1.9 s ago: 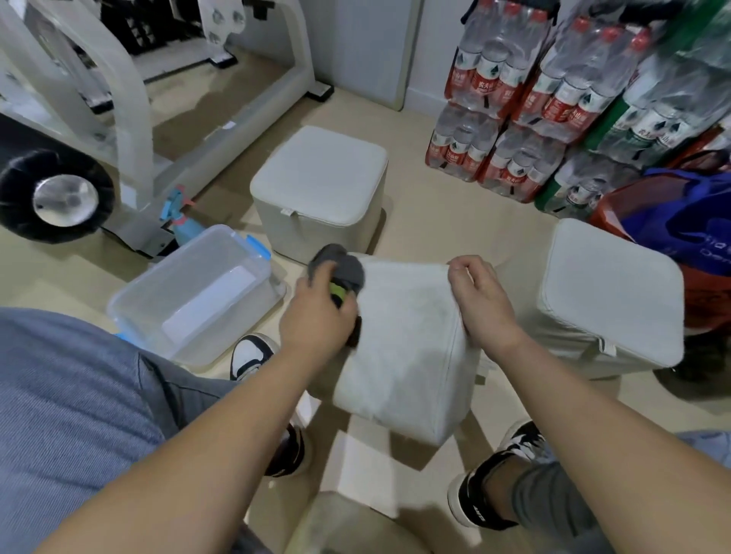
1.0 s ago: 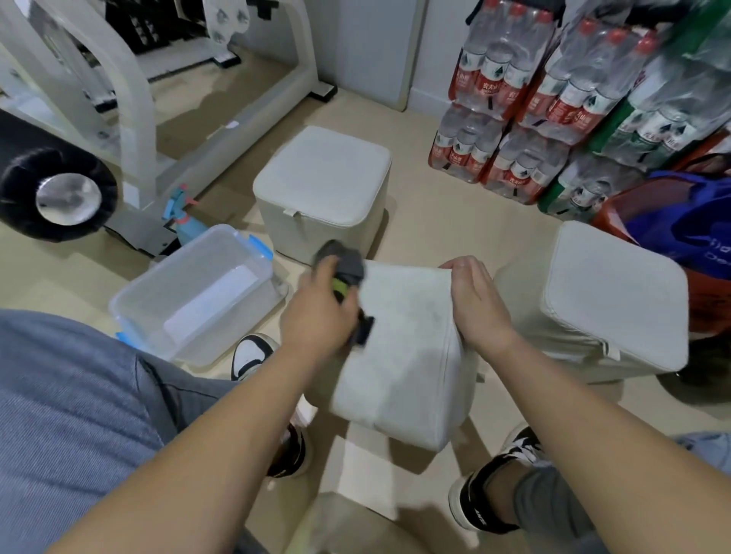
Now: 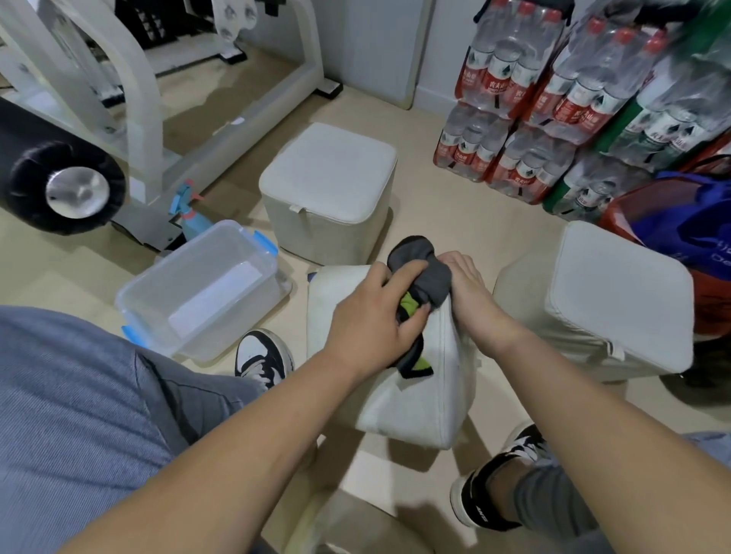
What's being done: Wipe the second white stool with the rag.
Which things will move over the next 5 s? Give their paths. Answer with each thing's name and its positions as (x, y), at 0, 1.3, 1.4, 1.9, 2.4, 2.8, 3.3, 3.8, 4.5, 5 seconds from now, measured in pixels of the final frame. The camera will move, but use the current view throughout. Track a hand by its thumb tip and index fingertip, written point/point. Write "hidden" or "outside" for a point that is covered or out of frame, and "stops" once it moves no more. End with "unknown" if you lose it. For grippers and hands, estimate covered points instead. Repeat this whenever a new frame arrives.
grey and green rag: (415, 297) (325, 304) (329, 276) (409, 291) (357, 289) (401, 361) (432, 328) (347, 304) (343, 322) (425, 328)
white cube stool: (391, 354) (401, 343) (400, 342) (405, 355) (385, 360) (407, 340) (404, 358) (408, 356) (413, 349) (397, 359)
left hand: (425, 306)/(418, 262) (325, 290)/(303, 269) (327, 260)/(306, 242) (457, 299)/(401, 259) (399, 302)/(358, 250) (439, 384)/(399, 327) (461, 345)/(430, 289) (352, 288)/(326, 289) (350, 317)/(324, 300) (437, 341)/(426, 299)
right hand: (442, 268)/(425, 270) (466, 264)/(452, 273) (466, 266)/(450, 270) (474, 263)/(481, 266) (432, 253)/(417, 282) (430, 236)/(442, 257) (445, 248)/(431, 270) (457, 272)/(444, 282) (457, 266)/(458, 267) (428, 282)/(425, 288)

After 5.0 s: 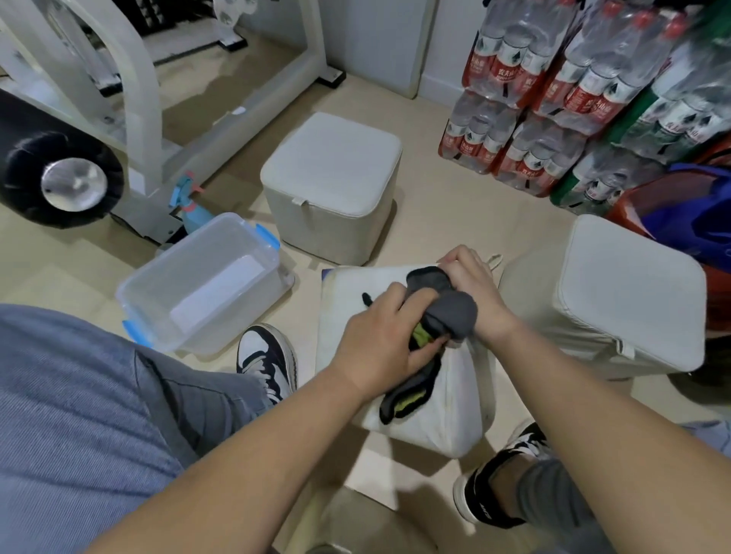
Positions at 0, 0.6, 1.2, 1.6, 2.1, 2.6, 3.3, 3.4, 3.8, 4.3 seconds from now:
grey and green rag: (432, 326) (413, 297) (443, 283) (372, 322) (332, 391) (381, 324) (398, 344) (406, 312) (398, 347) (383, 263)
white cube stool: (402, 356) (403, 371) (397, 356) (433, 342) (440, 345) (439, 329) (470, 324) (471, 316) (467, 299) (447, 228)
left hand: (443, 339)/(432, 296) (433, 264)/(422, 244) (459, 281)/(434, 252) (367, 305)/(350, 304) (326, 370)/(314, 388) (374, 294)/(359, 293) (414, 319)/(405, 307) (415, 282)/(407, 266) (406, 321)/(405, 337) (390, 231)/(382, 257)
right hand: (434, 278)/(431, 284) (452, 279)/(431, 290) (459, 283)/(461, 277) (459, 267)/(492, 261) (478, 251)/(524, 260) (502, 273)/(540, 271) (515, 355)/(526, 380) (506, 347)/(505, 369) (503, 311)/(503, 339) (477, 249)/(483, 266)

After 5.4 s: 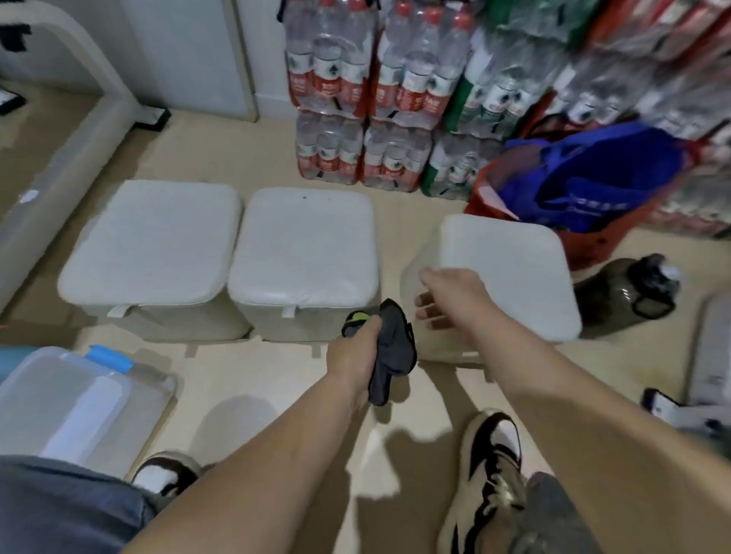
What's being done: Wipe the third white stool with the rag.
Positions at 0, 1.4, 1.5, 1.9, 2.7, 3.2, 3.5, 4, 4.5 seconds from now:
grey and green rag: (388, 345) (294, 492) (293, 455) (389, 418) (378, 386) (330, 393) (408, 409) (410, 364) (432, 369)
white cube stool: (497, 286) (389, 416) (381, 412) (374, 409) (373, 411) (369, 411) (368, 409) (375, 407) (378, 406)
left hand: (380, 321)/(375, 337) (318, 453)/(304, 474) (309, 418)/(287, 435) (411, 435)/(385, 376) (381, 397)/(371, 357) (338, 396)/(308, 367) (411, 424)/(418, 381) (411, 374)/(407, 333) (433, 382)/(438, 341)
right hand: (424, 274)/(422, 290) (472, 415)/(465, 517) (488, 386)/(478, 424) (479, 366)/(476, 386) (480, 364)/(471, 378) (479, 365)/(473, 381) (474, 364)/(479, 386) (476, 373)/(466, 383) (476, 373)/(466, 374)

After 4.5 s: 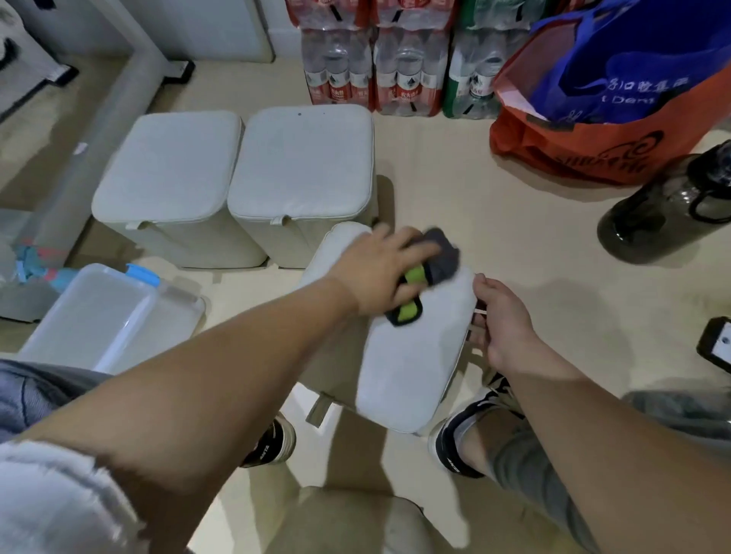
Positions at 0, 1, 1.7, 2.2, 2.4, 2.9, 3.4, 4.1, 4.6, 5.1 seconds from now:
grey and green rag: (420, 270) (318, 304) (275, 383) (339, 332) (372, 302) (382, 278) (332, 283) (420, 285) (439, 331) (397, 353)
white cube stool: (388, 329) (388, 327) (374, 335) (417, 346) (397, 332) (397, 327) (400, 326) (385, 318) (385, 321) (391, 320)
left hand: (419, 282)/(428, 242) (325, 309)/(298, 282) (254, 352)/(261, 363) (331, 290)/(323, 300) (376, 299)/(363, 268) (389, 269)/(365, 240) (327, 272)/(300, 257) (429, 307)/(408, 257) (448, 349)/(416, 297) (414, 373)/(385, 326)
right hand: (473, 277)/(462, 279) (473, 282)/(456, 290) (425, 327)/(429, 367) (486, 292)/(499, 326) (489, 289)/(528, 291) (433, 241)/(457, 278) (441, 249)/(445, 267) (453, 246)/(459, 267) (459, 247)/(464, 283) (461, 243)/(465, 281)

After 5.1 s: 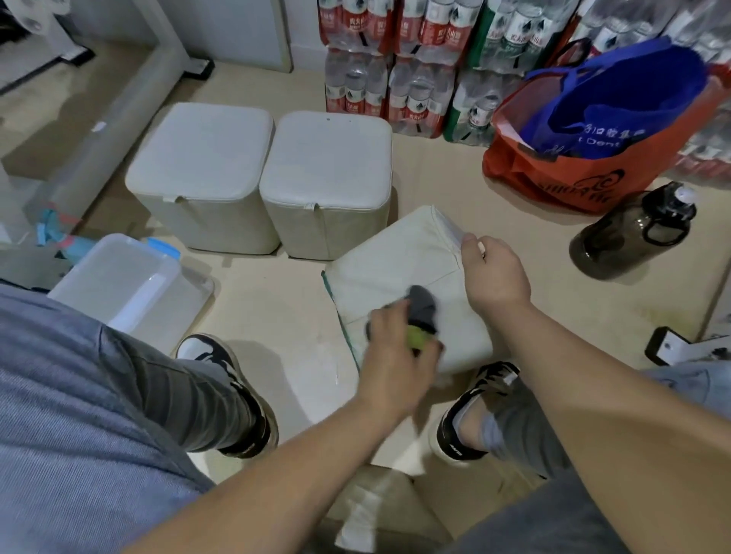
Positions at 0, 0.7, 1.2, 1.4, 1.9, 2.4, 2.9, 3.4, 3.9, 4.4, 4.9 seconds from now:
grey and green rag: (417, 320) (457, 307) (363, 316) (460, 292) (367, 343) (399, 254) (398, 223) (377, 261) (338, 340) (355, 308) (327, 310)
white cube stool: (409, 297) (412, 295) (414, 296) (410, 296) (418, 296) (422, 306) (416, 309) (418, 339) (405, 340) (391, 347) (413, 335)
left hand: (432, 336)/(406, 299) (472, 334)/(462, 282) (369, 328)/(355, 298) (463, 317)/(459, 264) (372, 357)/(364, 325) (406, 262)/(397, 226) (422, 214)/(406, 188) (393, 274)/(384, 229) (366, 330)/(342, 304) (372, 308)/(355, 277) (331, 317)/(314, 296)
right hand: (472, 235)/(475, 266) (466, 243)/(462, 275) (476, 242)/(478, 274) (457, 252)/(461, 271) (481, 240)/(476, 273) (480, 261)/(469, 285) (437, 259)/(439, 294) (464, 248)/(469, 283) (401, 227)/(434, 237) (379, 253)/(400, 263) (420, 246)/(428, 254)

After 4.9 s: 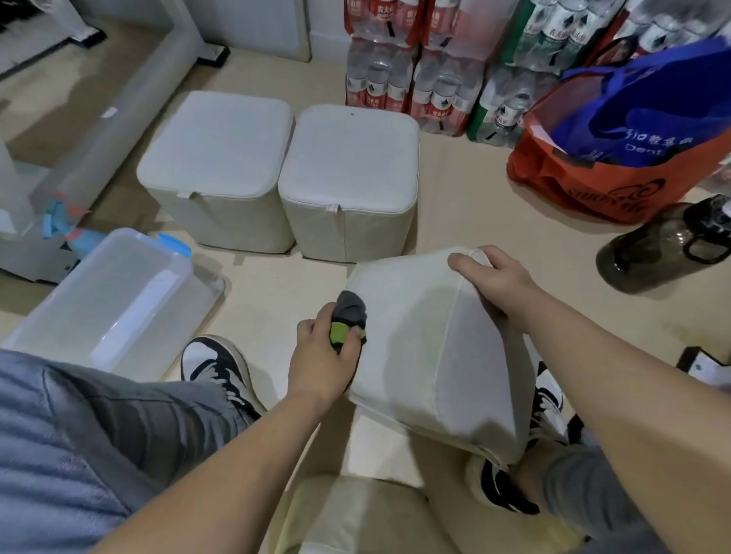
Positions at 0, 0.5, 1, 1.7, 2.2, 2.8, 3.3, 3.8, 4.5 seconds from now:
grey and green rag: (347, 320) (371, 308) (471, 329) (431, 274) (347, 274) (354, 322) (290, 398) (365, 304) (350, 283)
white cube stool: (440, 352) (444, 345) (430, 345) (423, 368) (419, 349) (428, 339) (414, 355) (417, 372) (410, 373)
left hand: (352, 328)/(333, 304) (379, 317)/(359, 289) (485, 350)/(472, 300) (447, 284)/(427, 242) (357, 265)/(341, 260) (359, 304)/(340, 301) (292, 375)/(276, 382) (375, 312)/(354, 273) (393, 299)/(341, 257)
right hand: (452, 256)/(459, 265) (462, 258)/(468, 267) (450, 257)/(460, 269) (424, 254)/(417, 262) (403, 249)/(409, 258) (409, 236)/(414, 244) (419, 251)/(423, 254) (421, 253)/(419, 280) (473, 281)/(488, 300)

